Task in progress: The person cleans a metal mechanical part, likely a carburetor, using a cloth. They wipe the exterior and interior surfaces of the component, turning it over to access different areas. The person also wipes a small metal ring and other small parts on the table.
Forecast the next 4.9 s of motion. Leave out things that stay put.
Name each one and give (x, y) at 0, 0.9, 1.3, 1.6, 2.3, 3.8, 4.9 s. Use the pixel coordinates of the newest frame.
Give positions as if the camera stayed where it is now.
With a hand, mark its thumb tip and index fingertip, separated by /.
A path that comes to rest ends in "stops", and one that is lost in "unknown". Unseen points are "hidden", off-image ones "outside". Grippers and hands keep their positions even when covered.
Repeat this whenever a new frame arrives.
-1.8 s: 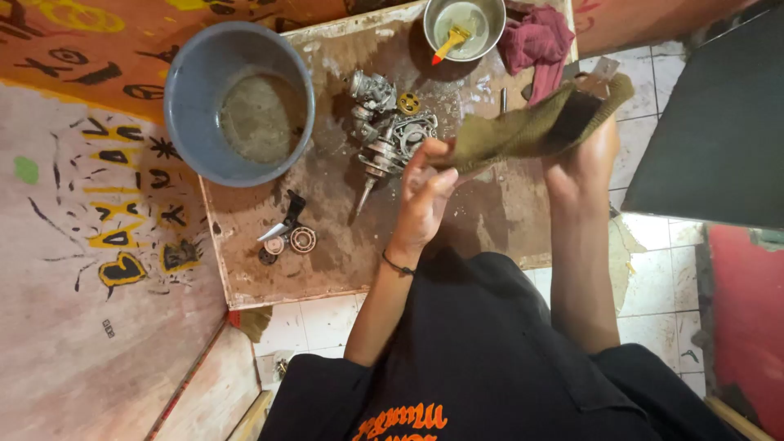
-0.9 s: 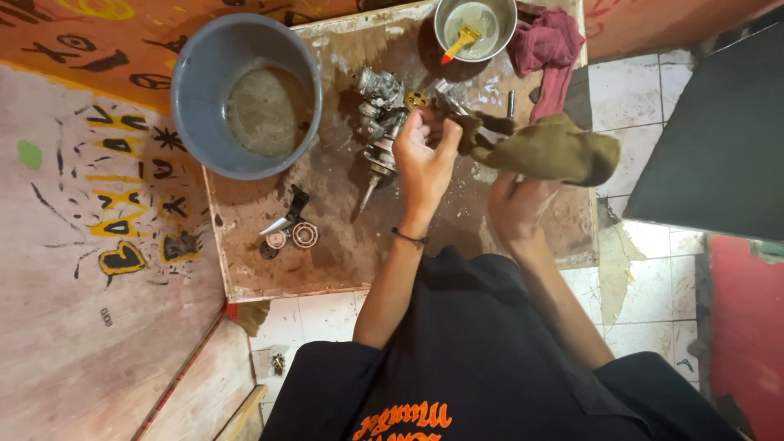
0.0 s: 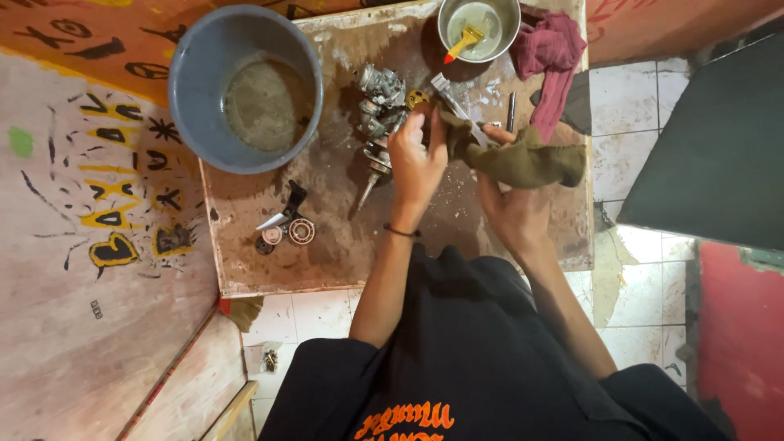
curved metal brake shoe: (475, 130) (469, 130) (458, 155) (472, 145) (466, 146) (480, 140) (456, 151)
olive green cloth: (517, 159) (533, 155) (499, 156) (519, 150) (515, 151) (531, 168) (509, 176)
left hand: (437, 114)/(436, 112) (425, 117)/(426, 105) (397, 129)/(420, 117) (436, 140)/(450, 122) (434, 139)/(445, 115) (425, 140)/(400, 105) (413, 139)/(416, 158)
right hand: (482, 164)/(484, 145) (505, 157)/(512, 136) (501, 171)/(499, 152) (527, 153)/(524, 140) (525, 154)/(522, 151) (505, 174)/(522, 152) (479, 187)/(487, 165)

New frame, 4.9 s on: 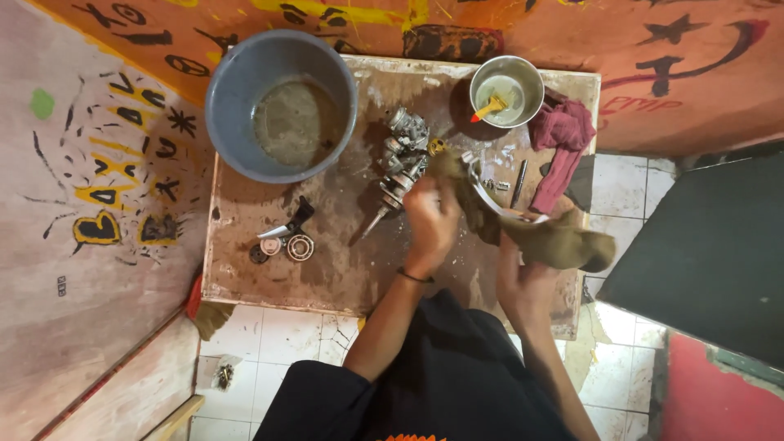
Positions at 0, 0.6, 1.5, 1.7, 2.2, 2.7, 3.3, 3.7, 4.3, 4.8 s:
curved metal brake shoe: (492, 200) (519, 195) (516, 182) (522, 188) (474, 192) (517, 206) (503, 186) (516, 220) (517, 224) (495, 234)
olive green cloth: (533, 233) (553, 227) (549, 208) (548, 211) (526, 225) (528, 210) (578, 180) (578, 163) (572, 168) (527, 183)
left hand: (446, 180)/(444, 198) (477, 186)/(473, 157) (477, 187)/(463, 152) (481, 199)/(483, 164) (446, 160)/(455, 152) (490, 195)/(496, 168) (488, 148)/(494, 132) (513, 184)/(516, 147) (517, 194)/(531, 159) (478, 193)/(474, 167)
right hand: (508, 237)/(519, 218) (540, 231)/(551, 217) (533, 207)/(565, 178) (546, 216)/(562, 203) (507, 229)/(513, 208) (543, 225)/(533, 206) (621, 191)/(602, 160) (568, 175)/(571, 149) (591, 176)/(570, 162) (564, 191)/(558, 183)

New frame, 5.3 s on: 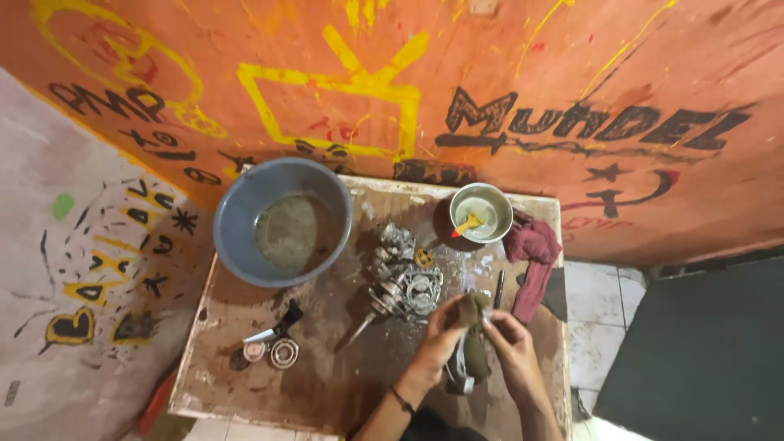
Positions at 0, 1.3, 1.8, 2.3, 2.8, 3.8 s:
curved metal brake shoe: (462, 358) (451, 305) (479, 286) (508, 286) (518, 286) (540, 287)
olive green cloth: (472, 337) (483, 331) (473, 308) (498, 307) (498, 296) (508, 307)
left hand: (469, 320)/(468, 297) (446, 276)/(450, 260) (448, 272)/(466, 257) (472, 304)/(469, 275) (504, 321)/(495, 294) (485, 330)/(491, 304)
right hand: (489, 327)/(485, 318) (500, 367)/(494, 343) (490, 342)/(495, 314) (503, 318)/(507, 295) (506, 316)/(511, 300) (540, 311)/(540, 295)

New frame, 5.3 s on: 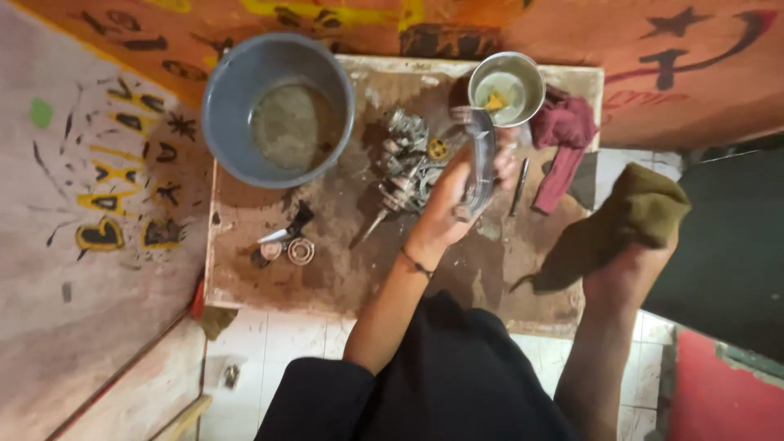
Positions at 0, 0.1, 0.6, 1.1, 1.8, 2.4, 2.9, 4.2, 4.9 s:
curved metal brake shoe: (480, 162) (502, 177) (470, 153) (483, 140) (533, 171) (564, 161) (564, 164) (536, 157) (516, 172)
olive green cloth: (619, 223) (575, 213) (477, 229) (476, 237) (504, 264) (540, 233) (528, 240) (529, 221) (521, 225)
left hand: (474, 140)/(500, 148) (501, 146)/(538, 129) (470, 129)/(501, 125) (486, 129)/(516, 112) (498, 166)/(532, 147) (535, 174)/(561, 142) (544, 176)/(572, 139) (520, 158)/(542, 131) (510, 160)/(523, 139)
right hand: (657, 213)/(650, 182) (573, 206)/(591, 183) (500, 242)/(477, 200) (491, 226)/(490, 195) (510, 270)/(503, 232) (531, 226)/(531, 197) (534, 238)/(531, 214) (528, 214)/(527, 206) (519, 205)/(533, 201)

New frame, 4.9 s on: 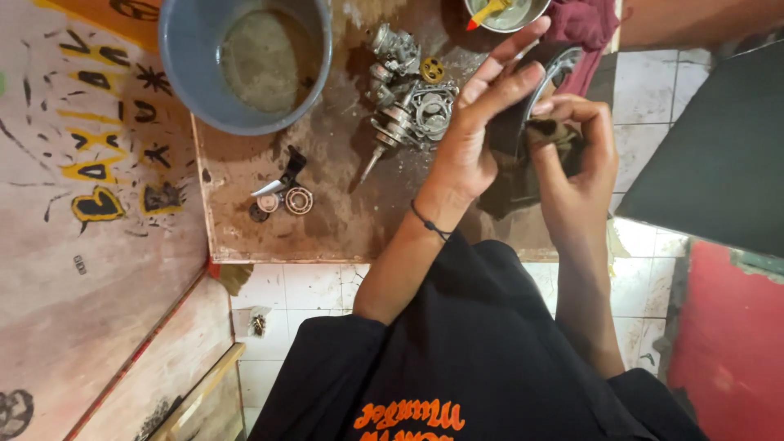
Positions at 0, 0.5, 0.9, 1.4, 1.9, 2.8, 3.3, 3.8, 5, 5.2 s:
curved metal brake shoe: (529, 92) (534, 78) (545, 79) (527, 85) (528, 95) (455, 77) (454, 107) (456, 115) (442, 114) (447, 117)
olive green cloth: (537, 159) (620, 143) (573, 133) (514, 180) (509, 155) (582, 169) (542, 166) (500, 188) (571, 146) (581, 151)
left hand: (521, 76)/(538, 47) (489, 63)/(539, 28) (507, 68)/(562, 52) (480, 64)/(527, 47) (497, 56)/(543, 64) (421, 39)/(473, 43) (389, 79)/(474, 125) (399, 114)/(477, 148) (387, 70)/(451, 123) (372, 64)/(449, 117)
right hand: (534, 134)/(551, 128) (625, 120)/(645, 118) (552, 108)/(579, 96) (518, 149)/(510, 134) (517, 154)/(503, 138) (587, 150)/(614, 147) (559, 140)/(570, 128) (492, 183)/(493, 143) (596, 117)/(592, 108) (608, 134)/(618, 126)

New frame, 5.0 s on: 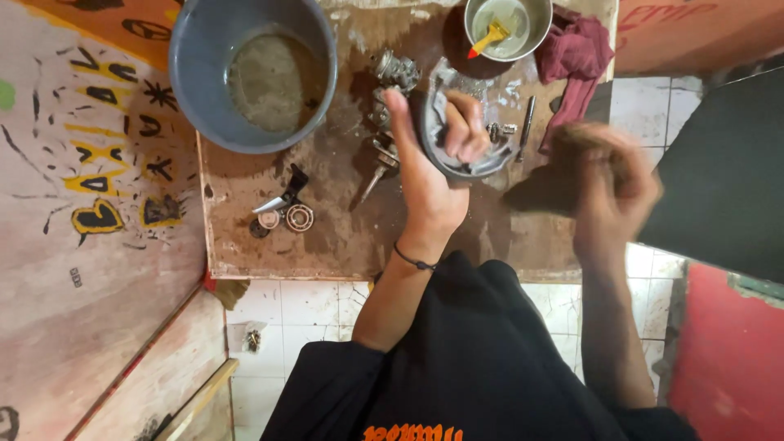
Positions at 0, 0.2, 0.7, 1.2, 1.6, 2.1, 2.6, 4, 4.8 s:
curved metal brake shoe: (441, 142) (446, 146) (453, 148) (463, 139) (489, 151) (487, 157) (501, 148) (468, 144) (484, 173)
olive green cloth: (566, 174) (576, 178) (528, 174) (498, 199) (559, 170) (525, 193) (536, 163) (498, 208) (525, 234)
left hand: (389, 100)/(450, 151) (375, 95)/(449, 146) (389, 130)/(462, 159) (400, 111)/(461, 142) (455, 92)/(500, 111) (476, 98)/(502, 138) (486, 97)/(518, 118) (406, 105)/(482, 112) (427, 210)/(475, 167)
right hand: (589, 148)/(586, 138) (601, 163)/(610, 155) (522, 167)/(530, 155) (504, 194)/(496, 164) (589, 143)/(597, 116) (513, 178)/(506, 150) (545, 146)/(535, 125) (488, 209)/(485, 178) (501, 210)/(498, 194)

